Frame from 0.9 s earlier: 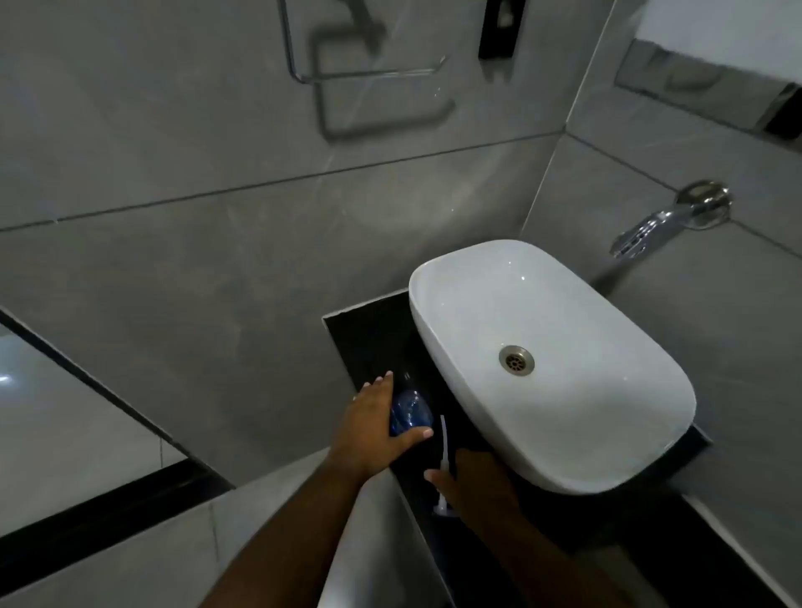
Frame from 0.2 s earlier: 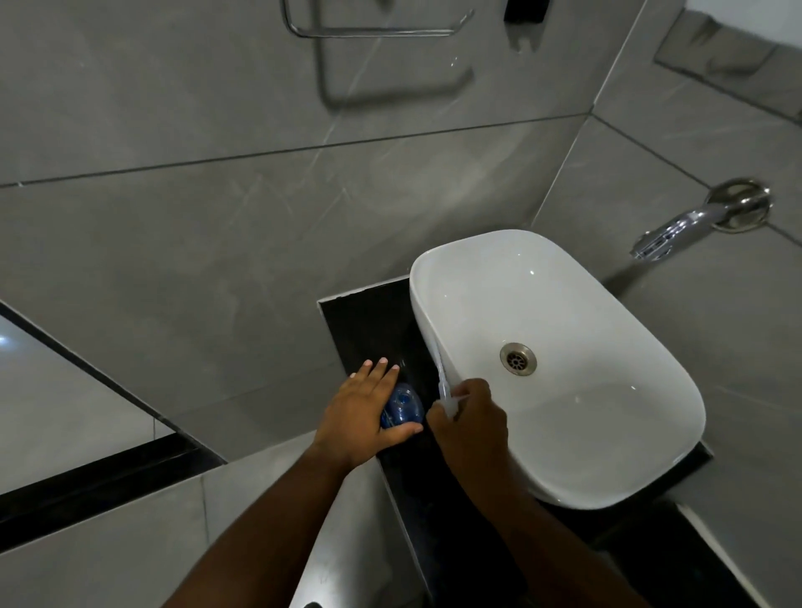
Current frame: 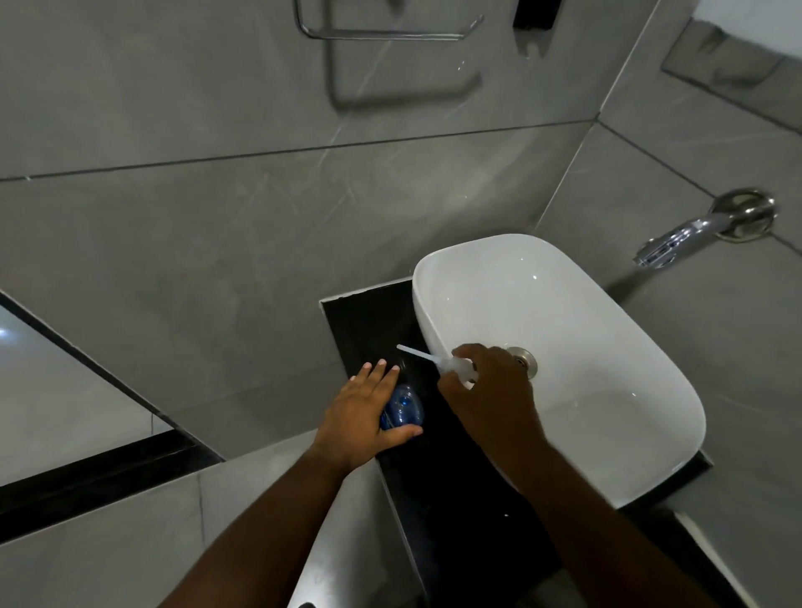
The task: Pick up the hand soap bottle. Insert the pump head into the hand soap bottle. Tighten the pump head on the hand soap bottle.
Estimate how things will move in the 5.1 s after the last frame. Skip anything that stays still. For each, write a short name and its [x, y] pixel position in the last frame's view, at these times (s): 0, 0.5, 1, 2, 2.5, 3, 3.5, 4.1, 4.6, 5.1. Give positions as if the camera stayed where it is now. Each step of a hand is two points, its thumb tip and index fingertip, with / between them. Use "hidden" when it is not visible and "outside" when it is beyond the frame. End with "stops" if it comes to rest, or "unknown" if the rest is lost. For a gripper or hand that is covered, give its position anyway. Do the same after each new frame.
white pump head with tube: [456, 367] [439, 379] [418, 368] [404, 392] [402, 389] [404, 389] [404, 390] stops
right hand: [444, 368]/[455, 354] [418, 387]/[430, 365] [400, 375]/[412, 355] [406, 401]/[406, 387] [404, 397]/[403, 393] [394, 401]/[410, 395] [402, 403]/[406, 391] [396, 401]/[411, 391] [405, 406]/[407, 381] [429, 405]/[415, 382]

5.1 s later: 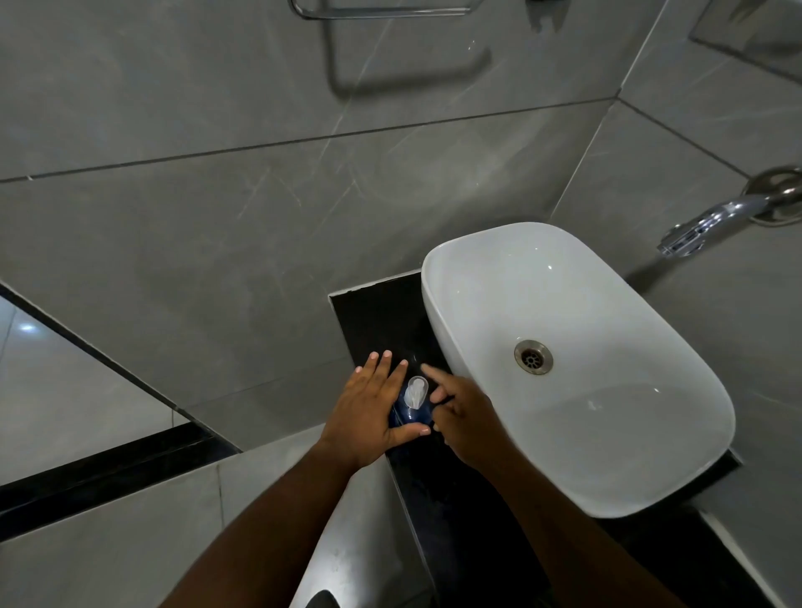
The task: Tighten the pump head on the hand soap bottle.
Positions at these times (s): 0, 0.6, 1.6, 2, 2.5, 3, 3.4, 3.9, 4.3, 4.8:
right hand: [439, 402]/[424, 378] [422, 400]/[426, 394] [409, 394]/[419, 394] [408, 397]/[414, 387] [409, 401]/[415, 396] [405, 398]/[416, 395] [404, 402]/[422, 400] [397, 385]/[412, 382] [408, 388]/[409, 371] [422, 405]/[428, 377]

